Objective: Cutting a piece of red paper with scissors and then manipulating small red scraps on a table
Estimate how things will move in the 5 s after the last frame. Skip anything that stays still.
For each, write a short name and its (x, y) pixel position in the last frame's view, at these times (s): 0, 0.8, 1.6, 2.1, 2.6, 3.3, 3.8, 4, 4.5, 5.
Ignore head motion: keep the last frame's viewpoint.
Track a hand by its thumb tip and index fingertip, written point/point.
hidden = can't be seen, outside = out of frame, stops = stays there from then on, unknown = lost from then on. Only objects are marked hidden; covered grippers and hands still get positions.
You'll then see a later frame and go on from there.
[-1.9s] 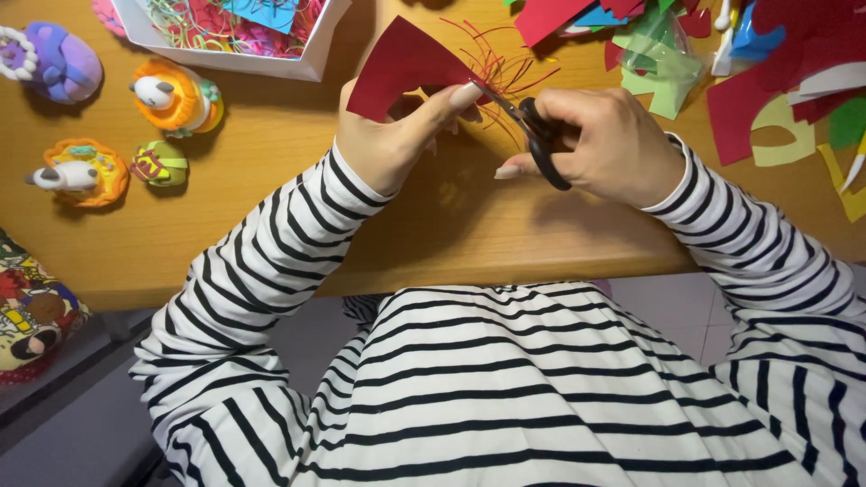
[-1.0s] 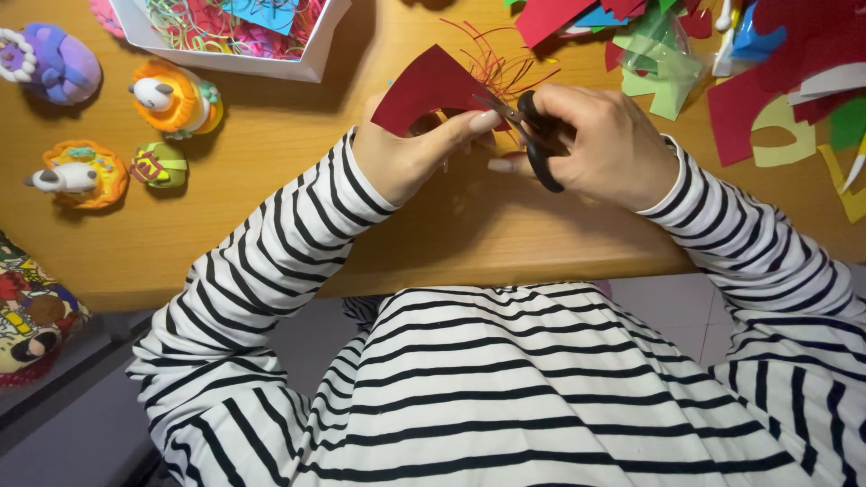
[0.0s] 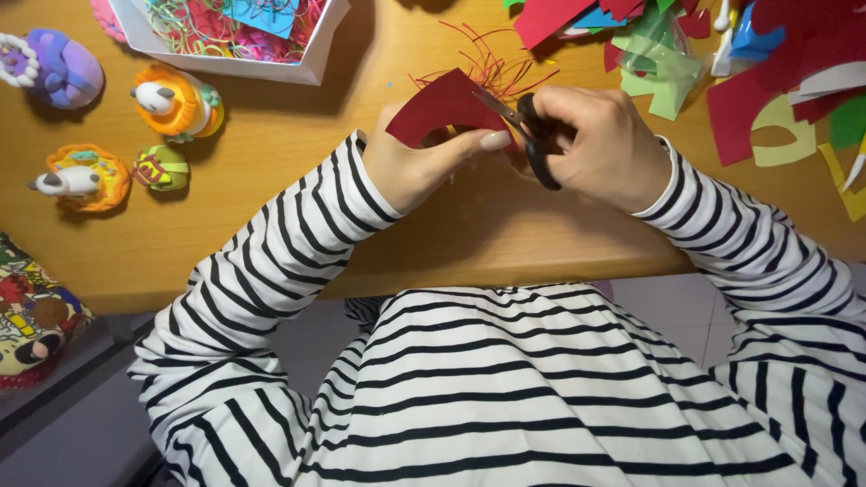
dark red paper piece: (452, 103) (463, 115) (467, 105) (414, 59) (416, 59) (415, 62) (421, 71) (427, 76) (442, 89) (453, 98)
black-handled scissors: (524, 129) (525, 127) (530, 118) (541, 107) (531, 129) stops
left hand: (502, 137)/(506, 132) (508, 150)/(513, 141) (500, 134)/(508, 131) (466, 85)/(470, 95) (463, 85)/(466, 92) (463, 88)/(459, 82) (470, 94)/(476, 90) (474, 100)/(472, 92) (484, 112)/(492, 102) (493, 123)/(502, 113)
right hand: (511, 154)/(537, 140) (508, 155)/(538, 138) (528, 137)/(562, 143) (508, 166)/(540, 136) (505, 188)/(535, 143) (505, 182)/(547, 145) (503, 175)/(561, 141) (502, 174)/(560, 140) (498, 167)/(554, 137) (498, 154)/(554, 139)

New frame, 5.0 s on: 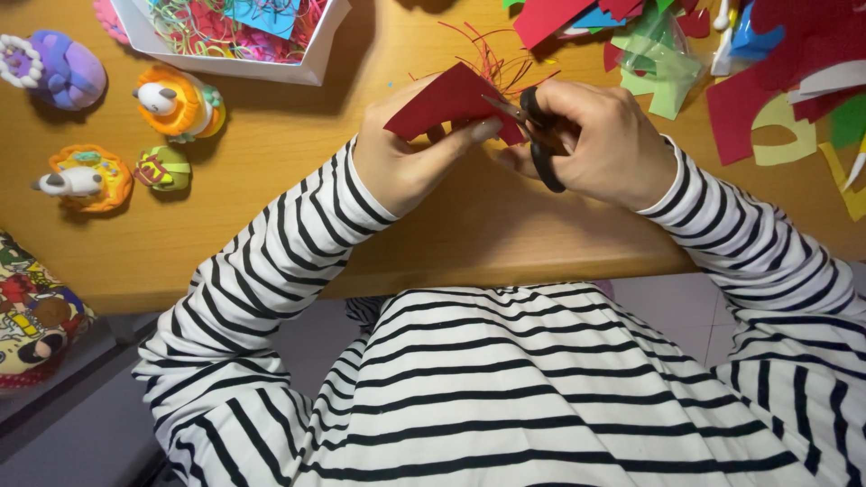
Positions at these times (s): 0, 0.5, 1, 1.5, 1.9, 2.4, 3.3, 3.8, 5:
dark red paper piece: (452, 97) (458, 104) (464, 110) (472, 122) (477, 126) (410, 57) (411, 62) (425, 76) (453, 102)
black-handled scissors: (532, 127) (531, 129) (533, 130) (531, 128) (532, 128) (542, 108) (527, 126) stops
left hand: (492, 122)/(501, 112) (499, 133)/(507, 129) (504, 136)/(517, 136) (509, 148)/(516, 140) (511, 154)/(517, 136) (465, 83)/(452, 86) (463, 85)/(459, 75) (475, 96)/(475, 85) (499, 127)/(504, 112)
right hand: (498, 154)/(553, 138) (506, 154)/(548, 139) (522, 146)/(552, 144) (520, 145)/(545, 141) (524, 150)/(544, 141) (508, 168)/(534, 135) (502, 177)/(551, 148) (499, 175)/(556, 144) (502, 158)/(550, 144)

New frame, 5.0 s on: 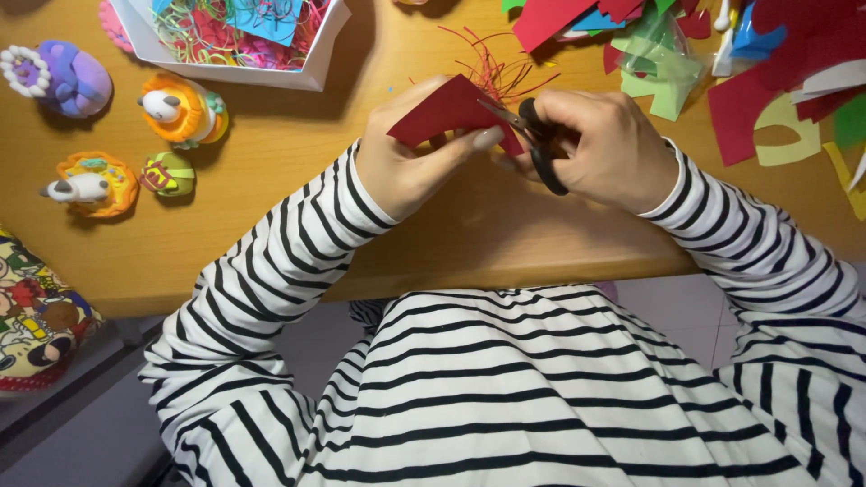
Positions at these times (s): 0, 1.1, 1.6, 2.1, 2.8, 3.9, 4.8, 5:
dark red paper piece: (452, 108) (472, 129) (479, 135) (400, 63) (410, 72) (426, 87) (447, 103) (449, 101)
black-handled scissors: (528, 134) (527, 134) (528, 134) (539, 118) (526, 137) stops
left hand: (498, 133)/(503, 118) (509, 154)/(513, 142) (513, 162)/(518, 150) (460, 89)/(446, 86) (464, 93)/(454, 85) (474, 106)/(471, 97) (492, 127)/(499, 120) (497, 130)/(497, 123)
right hand: (502, 162)/(550, 148) (525, 156)/(544, 147) (527, 156)/(538, 146) (507, 173)/(536, 141) (501, 193)/(537, 151) (499, 177)/(557, 153) stops

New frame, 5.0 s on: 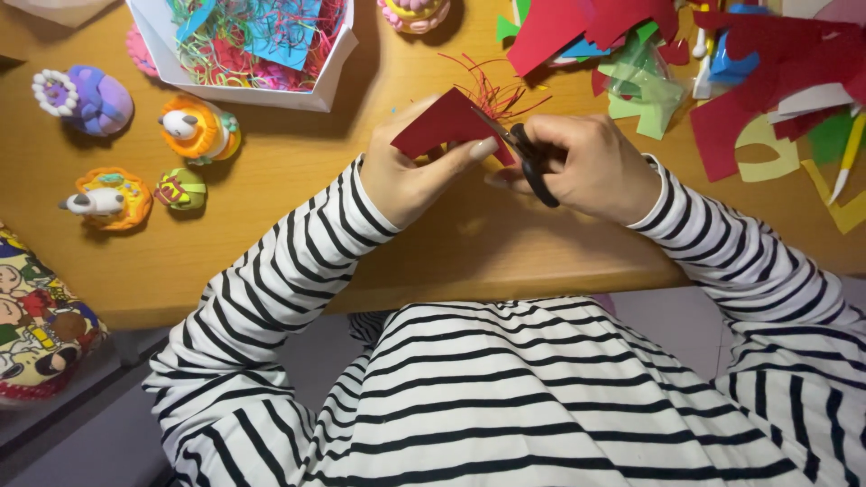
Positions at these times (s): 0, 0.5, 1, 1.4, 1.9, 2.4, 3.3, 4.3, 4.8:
dark red paper piece: (449, 118) (457, 126) (462, 135) (469, 140) (470, 143) (424, 102) (420, 100) (419, 99) (405, 94)
black-handled scissors: (518, 150) (518, 149) (519, 150) (520, 150) (521, 150) (534, 136) (525, 139) (526, 142) (521, 152)
left hand: (493, 143)/(494, 137) (502, 152)/(499, 149) (507, 162)/(504, 159) (513, 167)/(509, 165) (517, 168)/(509, 166) (474, 127)/(470, 127) (470, 124)/(463, 121) (472, 122)/(466, 123) (458, 113)/(454, 113)
right hand: (497, 186)/(530, 165) (500, 188)/(524, 162) (505, 178)/(529, 162) (511, 174)/(531, 164) (517, 169)/(540, 169) (501, 176)/(530, 165) (495, 181)/(515, 165) (499, 188)/(512, 168) (500, 207)/(517, 170)

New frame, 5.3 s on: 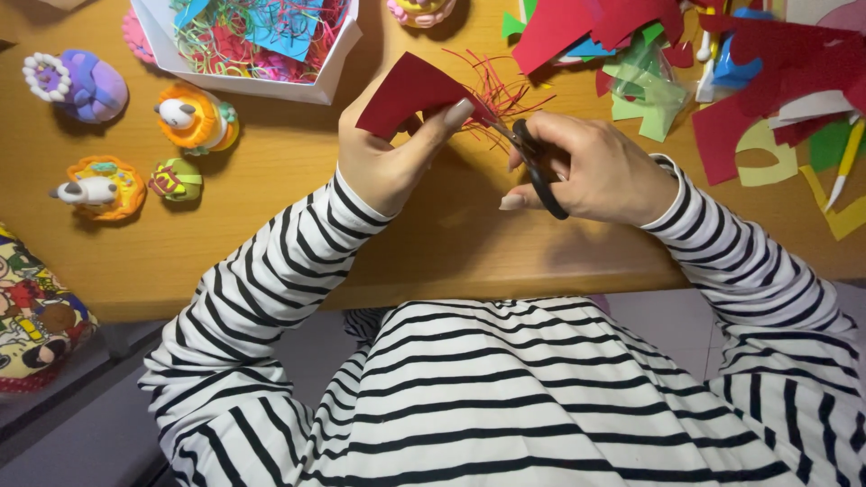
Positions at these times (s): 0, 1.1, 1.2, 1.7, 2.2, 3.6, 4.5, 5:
dark red paper piece: (410, 88) (418, 93) (418, 93) (415, 92) (430, 100) (460, 126) (471, 134) (475, 133)
left hand: (466, 108)/(457, 110) (473, 111)/(467, 101) (471, 110)/(469, 101) (470, 108)/(466, 100) (477, 118)/(474, 111) (503, 149)/(507, 142) (518, 158)/(515, 159) (519, 166)/(514, 161)
right hand: (504, 208)/(522, 168) (503, 207)/(524, 169) (503, 205)/(528, 169) (504, 192)/(552, 169) (501, 191)/(559, 168) (494, 185)/(543, 166) (508, 179)/(533, 165) (519, 174)/(533, 163)

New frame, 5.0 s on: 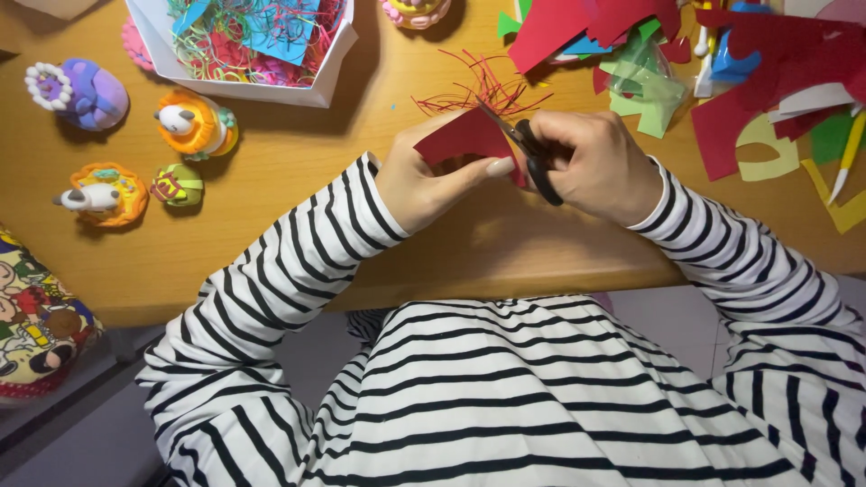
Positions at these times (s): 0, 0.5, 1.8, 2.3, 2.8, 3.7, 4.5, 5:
dark red paper piece: (470, 134) (457, 119) (409, 89) (410, 92) (417, 97) (431, 108) (440, 113) (444, 117)
left hand: (514, 166)/(509, 161) (501, 145)/(495, 138) (464, 109)/(460, 114) (465, 110)/(459, 111) (469, 115)/(466, 117) (478, 127)/(478, 126) (485, 136)/(488, 129) (488, 140)/(491, 135)
right hand: (516, 174)/(530, 162) (507, 163)/(532, 159) (498, 201)/(539, 169) (498, 194)/(546, 169) (498, 190)/(550, 171) (497, 197)/(546, 173) (495, 199)/(544, 171) (494, 198)/(535, 172)

